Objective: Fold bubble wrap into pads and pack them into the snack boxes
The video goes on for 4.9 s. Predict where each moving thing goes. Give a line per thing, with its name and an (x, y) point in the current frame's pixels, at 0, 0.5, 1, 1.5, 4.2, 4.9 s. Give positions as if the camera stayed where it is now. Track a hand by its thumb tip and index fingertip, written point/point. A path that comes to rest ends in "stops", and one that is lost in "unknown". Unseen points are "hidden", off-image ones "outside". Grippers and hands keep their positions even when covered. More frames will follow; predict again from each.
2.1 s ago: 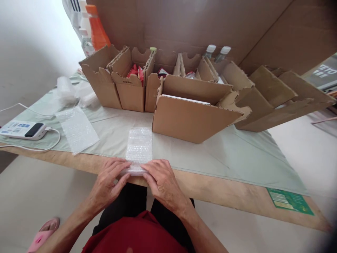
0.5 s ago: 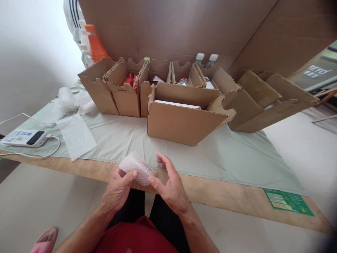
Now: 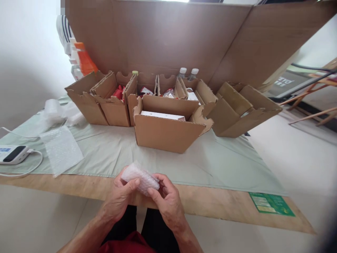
bubble wrap piece: (140, 179) (217, 109) (191, 118) (191, 118) hidden hidden
cardboard box with white carton: (167, 126) (167, 126) (167, 126) (167, 126) hidden (239, 135)
left hand: (142, 178)/(140, 174) (134, 143)/(133, 141) (134, 149)/(135, 145) (132, 147)/(132, 145) (182, 160)/(187, 147) (182, 160)/(188, 152)
right hand: (150, 188)/(151, 177) (232, 113)/(236, 101) (199, 118)/(197, 121) (217, 105)/(210, 106) unknown

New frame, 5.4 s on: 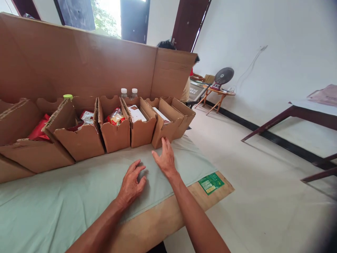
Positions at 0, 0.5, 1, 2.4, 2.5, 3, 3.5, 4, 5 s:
cardboard box with white carton: (165, 123) (158, 117) stops
cardboard box with white printed carton: (139, 122) (139, 122) (170, 167) (124, 140) stops
bubble wrap sheet: hidden hidden hidden hidden hidden outside outside (41, 225) outside
left hand: (141, 178)/(145, 168) (141, 177)/(145, 167) (122, 167)/(110, 151) (49, 244)/(55, 220) outside/(38, 237) unknown
right hand: (153, 153)/(159, 139) (149, 131)/(146, 119) (204, 189)/(195, 180) (92, 204)/(84, 205) (8, 218)/outside outside outside (47, 194)/(60, 185) (110, 218)/(106, 220)

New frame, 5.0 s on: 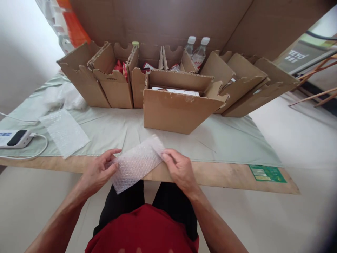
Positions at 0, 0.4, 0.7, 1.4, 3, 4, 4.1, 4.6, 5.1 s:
bubble wrap sheet: (138, 163) (156, 153) (156, 154) (62, 140) stops
long bubble wrap strip: hidden hidden hidden hidden (150, 146) (174, 146) (175, 142) stops
left hand: (120, 163)/(121, 152) (134, 143)/(134, 135) (123, 145)/(126, 144) (37, 147)/(31, 141) (111, 139)/(118, 130) (118, 149)/(116, 148) (112, 148)/(108, 142) (144, 152)/(150, 143) (148, 154)/(152, 144)
right hand: (165, 154)/(160, 154) (197, 157)/(194, 159) (186, 154)/(187, 155) (92, 117)/(88, 118) unknown

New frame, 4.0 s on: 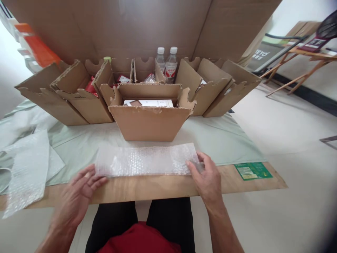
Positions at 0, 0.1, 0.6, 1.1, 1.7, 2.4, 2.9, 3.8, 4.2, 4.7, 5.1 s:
long bubble wrap strip: (146, 160) (145, 158) (145, 158) (145, 158) (145, 158) (145, 158) (152, 161) (111, 180) (100, 170) (106, 159) (101, 160)
left hand: (91, 171)/(90, 169) (83, 172)/(79, 165) (126, 167)/(131, 156) (129, 169)/(133, 157) (124, 141)/(112, 122) (119, 148)/(112, 129) (112, 166)/(115, 159) (102, 131)/(105, 121) (77, 217)/(90, 180) (100, 172)/(99, 152) (97, 180)/(92, 162)
right hand: (192, 160)/(196, 154) (196, 159)/(203, 150) (151, 168)/(147, 155) (162, 163)/(157, 154) (179, 122)/(181, 100) (181, 113)/(179, 103) (193, 159)/(189, 154) (135, 210)/(127, 202) (127, 182)/(120, 183) (125, 185)/(115, 177) (119, 179)/(111, 178)

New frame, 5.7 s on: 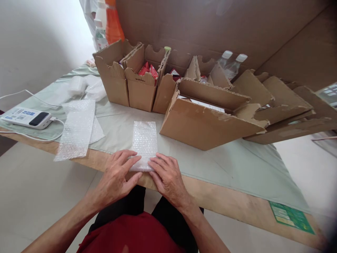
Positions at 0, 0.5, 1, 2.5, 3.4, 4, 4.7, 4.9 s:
cardboard box with white printed carton: (210, 117) (210, 117) (210, 117) (210, 117) (230, 136) hidden (276, 174) (265, 157)
long bubble wrap strip: (144, 149) (141, 151) (141, 149) (242, 119) (288, 143) (291, 173) (294, 197) (269, 179)
left hand: (137, 169)/(142, 159) (134, 165)/(139, 155) (128, 159)/(125, 146) (172, 140)/(170, 125) (177, 140)/(171, 125) unknown
right hand: (152, 171)/(146, 165) (149, 168)/(143, 161) (148, 163)/(144, 156) (243, 120)/(233, 122) (256, 158)/(281, 130) unknown

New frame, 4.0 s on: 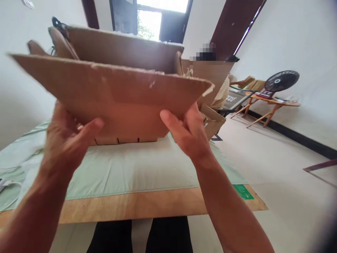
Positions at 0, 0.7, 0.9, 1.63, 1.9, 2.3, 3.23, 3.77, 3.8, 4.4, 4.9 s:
cardboard box with white printed carton: (121, 88) (194, 163) (187, 154) (173, 126) (170, 121) (167, 117) stops
long bubble wrap strip: (195, 159) (211, 174) (198, 168) hidden hidden hidden hidden hidden hidden hidden hidden
cardboard box with cracker bag: (149, 122) (149, 122) (149, 122) (149, 122) (149, 122) (149, 122) (187, 171) (154, 144) (155, 144) (166, 137) (166, 137)
left hand: (111, 126)/(94, 98) (162, 158)/(159, 146) (166, 164)/(163, 151) (169, 169)/(165, 154) (169, 173)/(167, 158) (168, 172)/(168, 159) (152, 181)/(150, 163) (139, 154)/(136, 149) (138, 155)/(135, 151) (138, 161)/(133, 149) (58, 209)/(65, 198)
right hand: (168, 115)/(173, 95) (200, 192)/(214, 175) (189, 179)/(199, 171) (172, 145)/(179, 145) (173, 139)/(175, 143) (155, 127)/(153, 120) (206, 201)/(206, 192) (174, 157)/(173, 154) (174, 157)/(173, 156) unknown

